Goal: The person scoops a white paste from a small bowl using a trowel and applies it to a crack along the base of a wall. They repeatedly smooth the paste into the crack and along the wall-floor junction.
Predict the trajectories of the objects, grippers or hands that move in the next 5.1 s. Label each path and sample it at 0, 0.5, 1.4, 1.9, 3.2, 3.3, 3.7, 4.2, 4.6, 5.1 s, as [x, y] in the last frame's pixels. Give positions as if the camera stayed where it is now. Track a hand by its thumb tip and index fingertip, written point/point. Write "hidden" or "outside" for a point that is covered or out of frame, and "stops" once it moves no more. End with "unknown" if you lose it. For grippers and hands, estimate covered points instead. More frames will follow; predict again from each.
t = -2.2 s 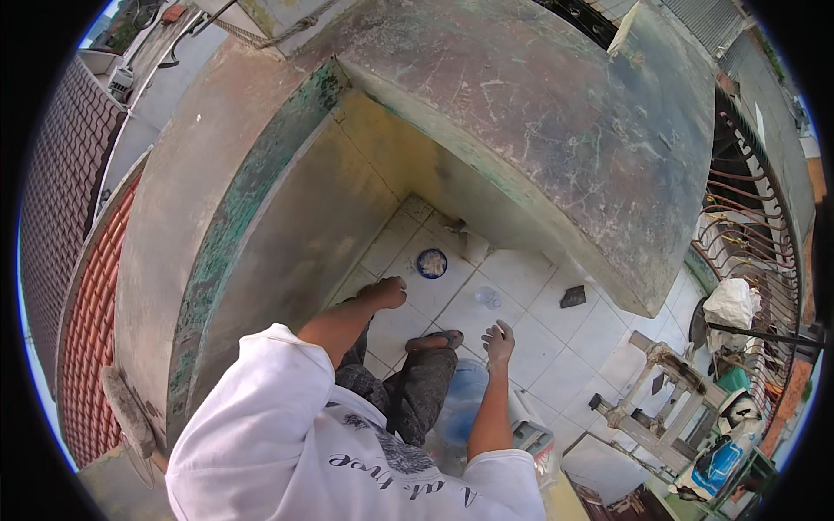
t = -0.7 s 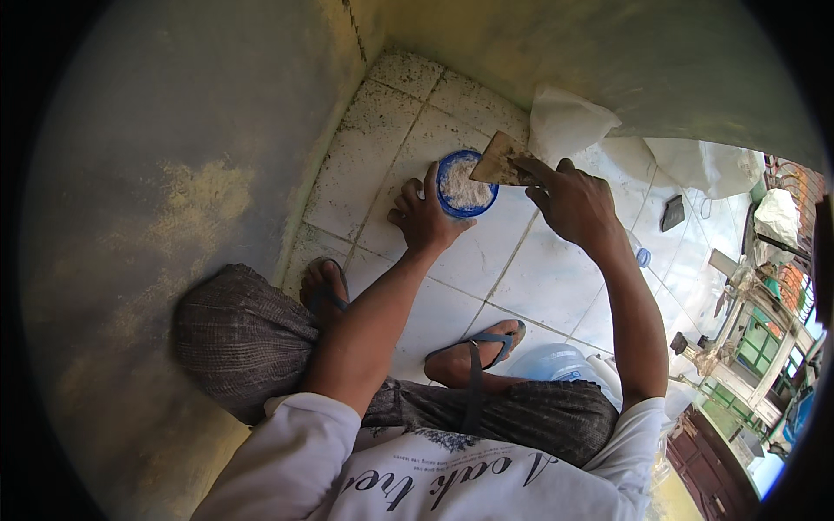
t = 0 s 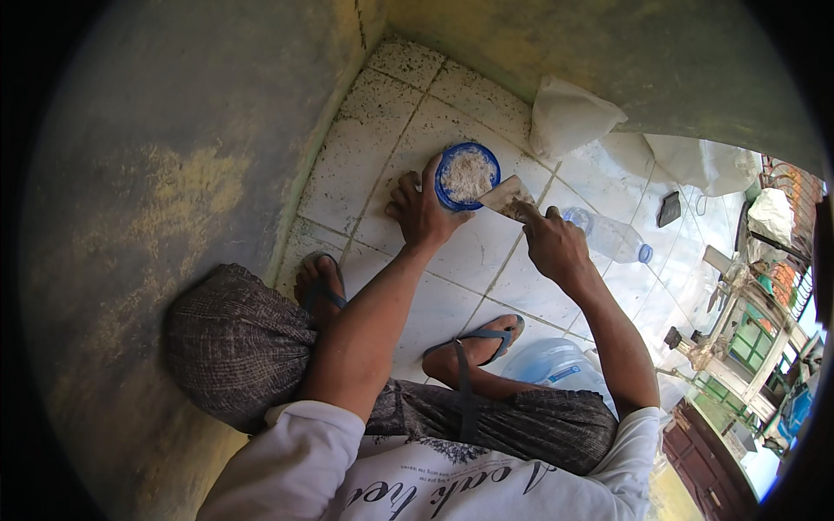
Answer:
metal trowel with dark green handle: [519, 206] [528, 195] [490, 214] [511, 203] [519, 182] [523, 181] [523, 184] [521, 190] [505, 189] [512, 173]
left hand: [466, 218]/[434, 158] [467, 219]/[431, 162] [475, 223]/[428, 175] [472, 222]/[432, 169] [456, 218]/[438, 153] [454, 216]/[443, 151] [450, 217]/[437, 150] [451, 215]/[445, 152] stops
right hand: [530, 228]/[521, 203] [539, 221]/[532, 195] [501, 244]/[494, 226] [528, 231]/[515, 203] [543, 190]/[518, 172] [544, 188]/[521, 170] [538, 188]/[512, 172] [532, 190]/[513, 182] [513, 182]/[499, 181] [536, 171]/[512, 162]

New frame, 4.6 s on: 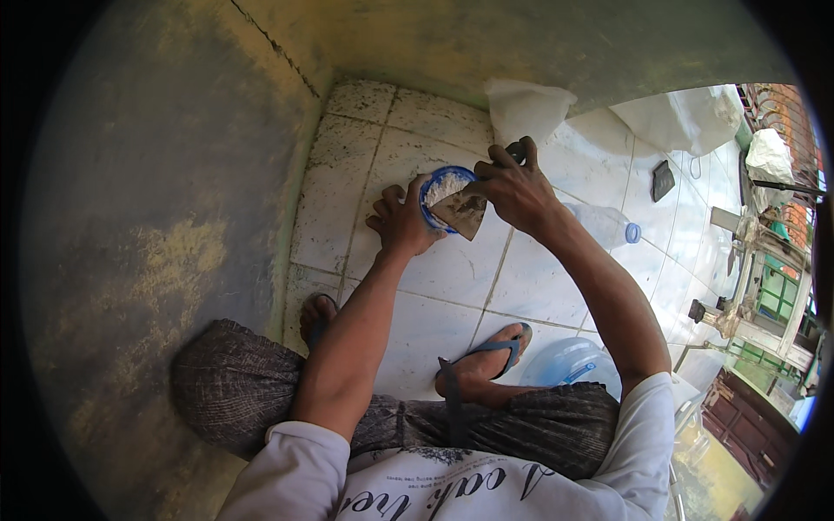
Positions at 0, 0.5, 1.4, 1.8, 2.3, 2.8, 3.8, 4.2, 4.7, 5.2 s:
metal trowel with dark green handle: [472, 202] [478, 185] [473, 203] [473, 205] [484, 201] [491, 200] [497, 219] [495, 182] [503, 191] [501, 218]
left hand: [438, 238]/[422, 177] [436, 238]/[421, 178] [435, 237]/[421, 177] [434, 237]/[421, 177] [433, 237]/[420, 177] [434, 237]/[419, 177] [434, 238]/[421, 177] [439, 236]/[425, 175] [440, 235]/[425, 176] [455, 247]/[420, 197]
right hand: [484, 193]/[471, 195] [507, 176]/[482, 174] [512, 215]/[489, 200] [509, 215]/[487, 199] [507, 204]/[490, 191] [514, 204]/[496, 191] [529, 228]/[508, 211] [534, 199]/[508, 181] [542, 207]/[521, 190] [507, 232]/[503, 217]

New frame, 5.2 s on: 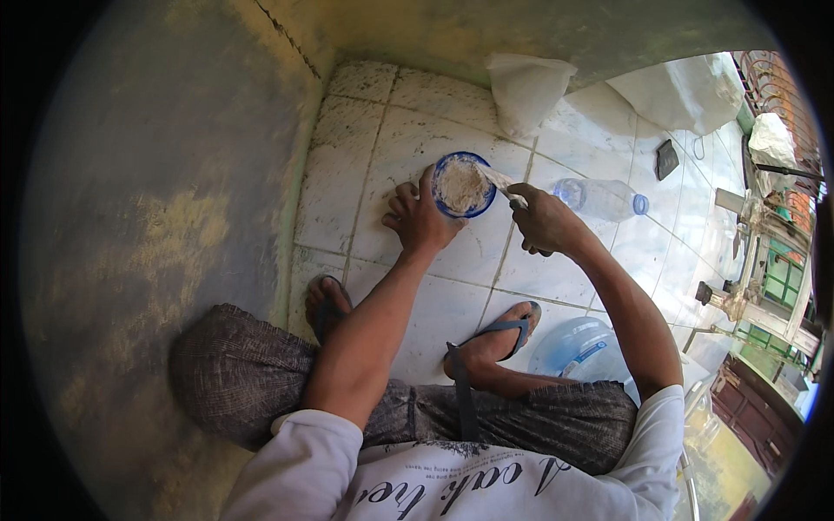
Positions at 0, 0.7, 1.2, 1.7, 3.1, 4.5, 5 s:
metal trowel with dark green handle: [508, 193] [529, 222] [525, 204] [512, 216] [507, 209] [533, 212] [381, 92]
small blue bowl of white paste: [463, 184] [483, 192] [493, 205] [495, 203] [495, 186] stops
left hand: [461, 226]/[425, 176] [472, 236]/[443, 189] [481, 245]/[456, 188] [486, 241]/[463, 188] [496, 223]/[467, 169] [489, 221]/[451, 168] [520, 139]/[501, 86]
right hand: [515, 206]/[511, 193] [528, 207]/[519, 198] [530, 223]/[523, 208] [507, 245]/[511, 238] [502, 247]/[507, 239] [553, 225]/[535, 207] [390, 141]/[385, 124]

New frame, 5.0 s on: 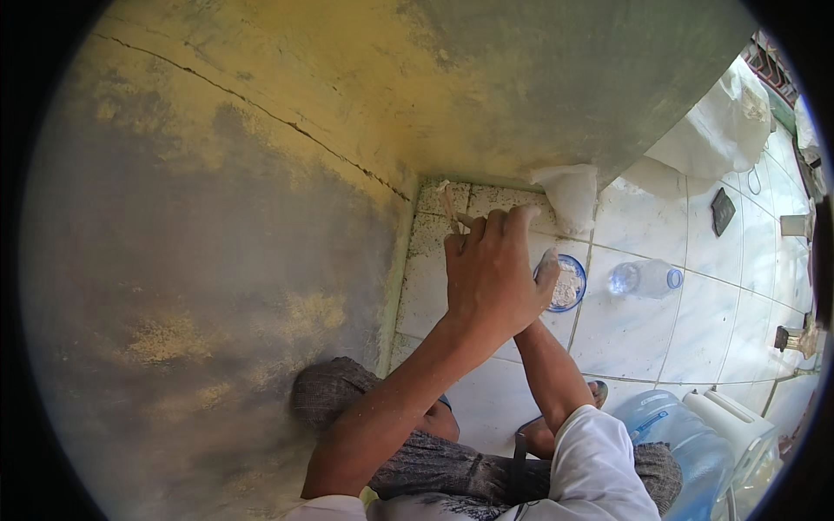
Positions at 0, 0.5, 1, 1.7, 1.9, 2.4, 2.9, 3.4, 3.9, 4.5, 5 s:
metal trowel with dark green handle: [453, 212] [396, 225] [402, 223] [390, 220] [397, 225] [394, 224] [385, 229] [411, 221] [429, 242] [390, 222] [421, 227]
left hand: [541, 254]/[522, 214] [488, 316]/[481, 291] [498, 328]/[490, 306] [511, 342]/[507, 310] [511, 339]/[511, 307] [523, 347]/[519, 313] [535, 359]/[536, 321] [544, 341]/[539, 299] [546, 350]/[539, 315] [541, 376]/[537, 333] [525, 357]/[527, 318]
right hand: [464, 254]/[461, 239] [390, 240]/[398, 222] [406, 245]/[403, 228] [383, 242]/[389, 225] [398, 243]/[392, 234] [391, 236]/[387, 226] [390, 253]/[387, 240] [400, 204]/[398, 211] [436, 245]/[425, 228] [382, 240]/[388, 221] [414, 212]/[414, 225]

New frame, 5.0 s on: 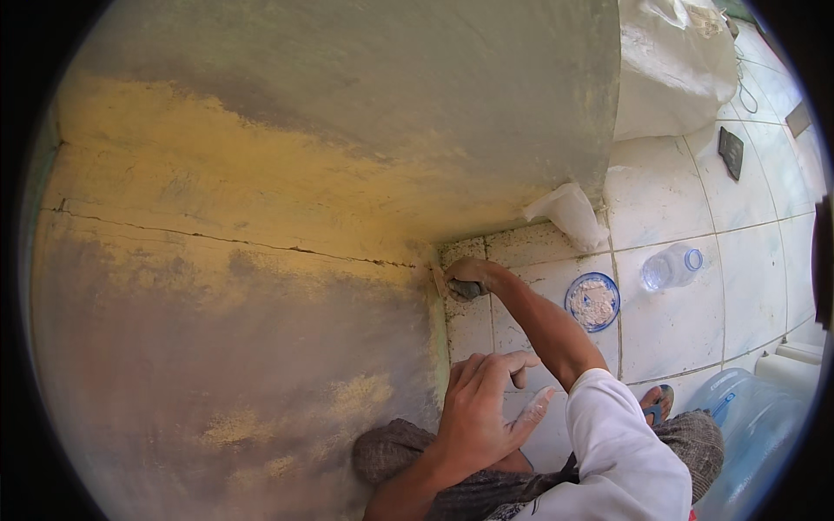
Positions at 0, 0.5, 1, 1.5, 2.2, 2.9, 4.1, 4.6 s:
metal trowel with dark green handle: [455, 285] [449, 267] [439, 285] [430, 291] [428, 261] [427, 297] [433, 302] [452, 270]
left hand: [546, 392]/[535, 359] [536, 406]/[518, 371] [546, 404]/[531, 370] [561, 418]/[553, 383] [549, 396]/[532, 366] [557, 415]/[549, 385] [578, 439]/[569, 413] [571, 419]/[559, 392]
right hand: [444, 274]/[448, 285] [439, 256]/[443, 259] [432, 271]/[433, 285] [428, 307]/[427, 282] [424, 243]/[426, 255] [424, 295]/[423, 307] [424, 297]/[421, 301] [448, 253]/[447, 262]

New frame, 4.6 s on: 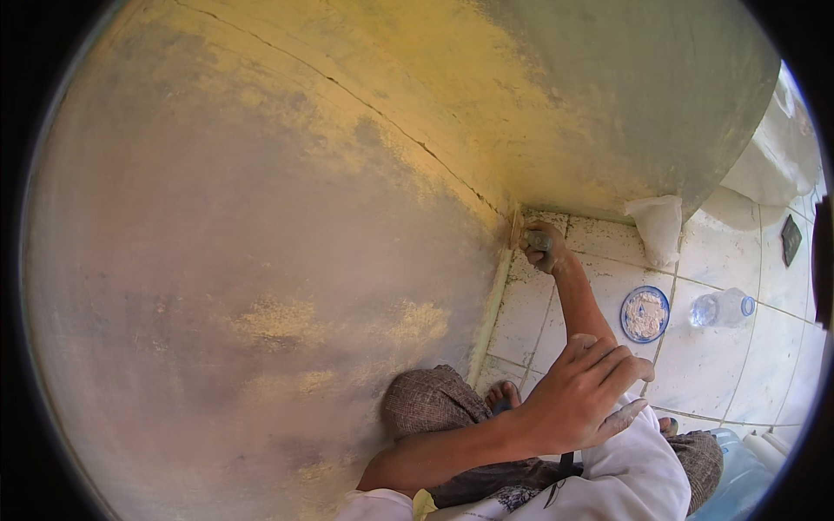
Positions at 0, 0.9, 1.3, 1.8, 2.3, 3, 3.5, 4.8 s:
metal trowel with dark green handle: [526, 237] [537, 243] [502, 245] [506, 228] [675, 338] [666, 325] [659, 314] [665, 311]
left hand: [637, 402]/[642, 369] [637, 432]/[649, 402] [640, 426]/[646, 404] [621, 416]/[617, 390] [605, 230]/[597, 228] [633, 351]/[624, 289] [637, 353]/[628, 295] [638, 353]/[629, 296]
right hand: [528, 219]/[524, 228] [547, 235]/[529, 223] [498, 255]/[504, 233] [501, 216]/[498, 226] [676, 346]/[665, 331] [669, 352]/[662, 325] [661, 338]/[658, 318] [670, 333]/[663, 320]

